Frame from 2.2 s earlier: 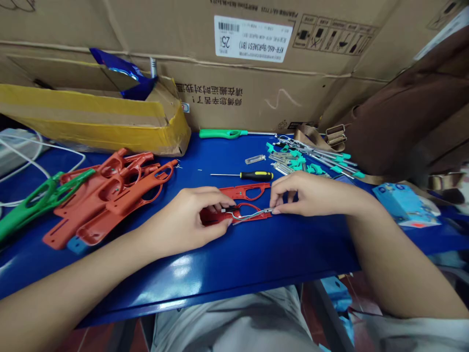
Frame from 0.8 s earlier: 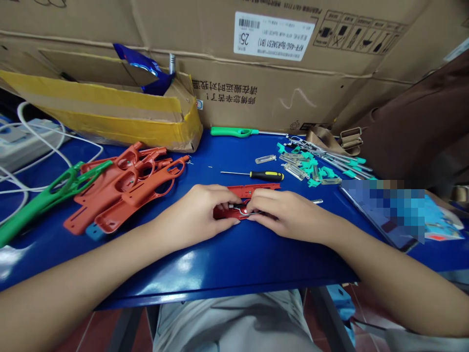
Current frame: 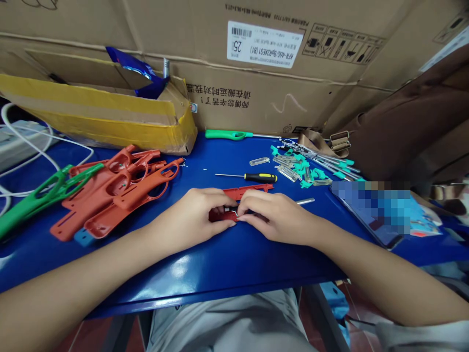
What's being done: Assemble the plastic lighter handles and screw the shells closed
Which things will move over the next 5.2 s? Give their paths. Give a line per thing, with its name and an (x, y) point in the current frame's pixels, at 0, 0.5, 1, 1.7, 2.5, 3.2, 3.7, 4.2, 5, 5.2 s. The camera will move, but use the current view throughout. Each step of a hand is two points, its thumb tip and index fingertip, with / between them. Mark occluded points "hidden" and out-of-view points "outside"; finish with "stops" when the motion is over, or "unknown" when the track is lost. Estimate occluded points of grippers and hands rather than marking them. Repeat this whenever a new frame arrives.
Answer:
red lighter shell half with wiring and metal tube: (229, 214) (234, 210) (236, 209) (235, 208) (233, 211) (234, 212) (233, 213) (235, 213) (240, 214) (240, 214)
left hand: (233, 220)/(238, 214) (230, 215)/(237, 208) (230, 215)/(238, 206) (229, 215)/(239, 205) (231, 213)/(242, 202) (233, 216)/(241, 201) (235, 217)/(242, 204) (234, 219)/(241, 203) (227, 209)/(233, 201) (231, 207)/(235, 202)
right hand: (241, 218)/(240, 219) (249, 206)/(250, 210) (258, 197)/(257, 203) (261, 205)/(269, 206) (243, 207)/(236, 205) (251, 208)/(238, 208) (251, 212)/(239, 209) (256, 200)/(241, 199) (308, 157)/(305, 153) (281, 156)/(288, 154)

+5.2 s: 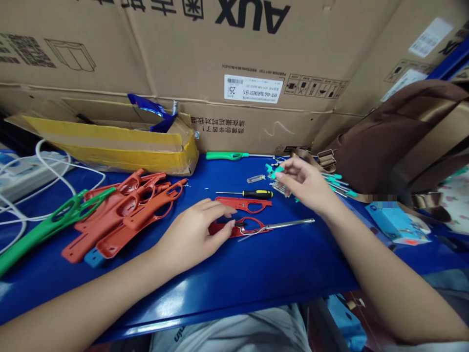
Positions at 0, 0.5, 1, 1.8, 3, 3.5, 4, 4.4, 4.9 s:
red lighter shell half with wiring and metal tube: (240, 229) (230, 229) (234, 230) (234, 230) (232, 228) (232, 227) (231, 228) (232, 229) (237, 230)
teal plastic trigger: (279, 171) (242, 214) (238, 211) (252, 216) (246, 224) stops
left hand: (232, 222)/(236, 218) (241, 231)/(236, 229) (231, 217)/(228, 221) (238, 234)/(239, 226) (233, 236)/(237, 222) (234, 233)/(238, 222) (233, 236)/(237, 226) (234, 235)/(237, 225) (235, 234)/(245, 225)
right hand: (274, 175)/(280, 173) (239, 210)/(245, 219) (242, 212)/(241, 206) (261, 220)/(264, 221) (258, 226)/(259, 232) (255, 225)/(256, 229) (255, 225)/(255, 230) stops

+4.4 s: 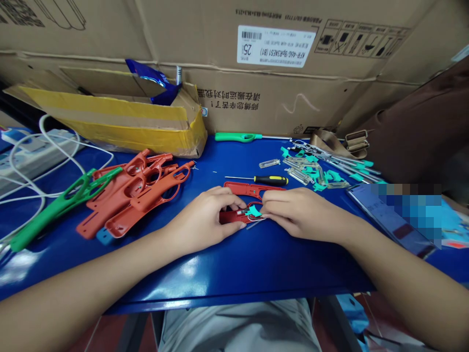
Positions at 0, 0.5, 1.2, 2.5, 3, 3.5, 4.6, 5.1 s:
right hand: (266, 215)/(267, 221) (268, 214)/(266, 222) (263, 223)/(260, 219) (260, 215)/(259, 214) (261, 218)/(262, 220) (262, 218)/(263, 219) (259, 223)/(258, 222) (260, 222)/(257, 223)

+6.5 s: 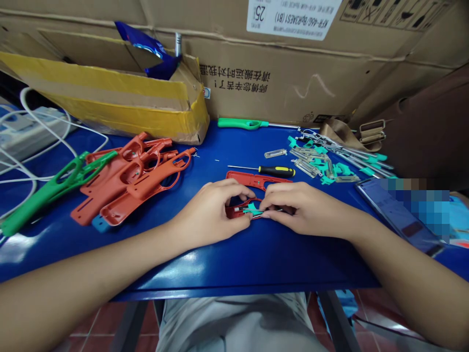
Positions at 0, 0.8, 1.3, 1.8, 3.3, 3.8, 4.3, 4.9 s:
left hand: (246, 215)/(256, 202) (255, 215)/(257, 201) (248, 214)/(256, 201) (243, 215)/(255, 203) (241, 207)/(249, 197) (241, 207)/(250, 198) (246, 211)/(261, 196) (233, 180)/(233, 173)
right hand: (265, 216)/(263, 218) (265, 213)/(262, 219) (264, 211)/(262, 215) (262, 214)/(260, 217) (259, 212)/(260, 217) (260, 211)/(259, 213) (270, 204)/(267, 208) (270, 202)/(271, 204)

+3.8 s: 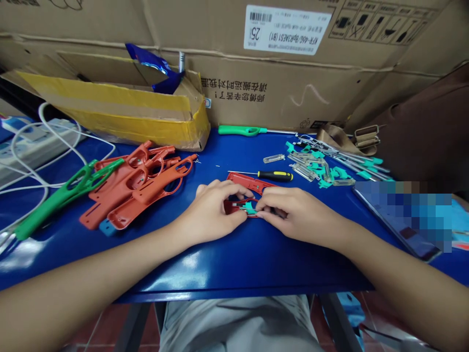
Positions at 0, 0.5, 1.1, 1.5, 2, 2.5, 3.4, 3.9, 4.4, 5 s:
teal plastic trigger: (248, 207) (256, 206) (257, 205) (260, 204) (260, 204) (260, 204) (261, 205) (264, 205) (262, 205) (257, 202)
clear plastic gas tank: hidden hidden hidden hidden (302, 169) (263, 193) (239, 168) (246, 197) (243, 201) (245, 205)
left hand: (241, 211)/(250, 201) (246, 215)/(260, 200) (233, 185)/(234, 178) (242, 201)/(241, 194) (237, 213)/(242, 205) (260, 211)/(264, 184) (243, 180)/(245, 181) (252, 192)/(242, 213) (252, 193)/(251, 214) (252, 194)/(252, 217)
right hand: (259, 214)/(258, 216) (269, 207)/(266, 212) (269, 205)/(270, 208) (276, 185)/(281, 187) (302, 174)/(303, 174) (262, 203)/(267, 194) (266, 203)/(263, 199) (263, 202)/(266, 203) (261, 203)/(265, 206) (260, 206)/(262, 210)

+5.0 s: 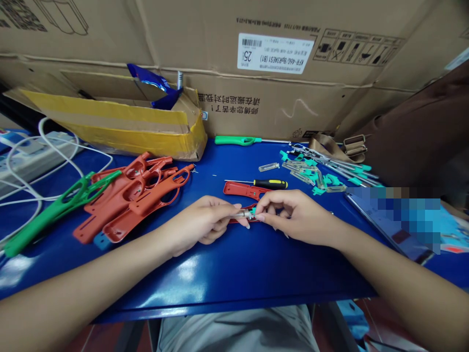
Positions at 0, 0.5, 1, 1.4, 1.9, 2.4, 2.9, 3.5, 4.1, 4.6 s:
right hand: (256, 215)/(258, 219) (254, 217)/(257, 222) (254, 217)/(256, 222) (253, 217)/(256, 223) (253, 219)/(255, 226) (255, 223)/(255, 229) (256, 217)/(254, 221) (256, 213)/(250, 220) stops

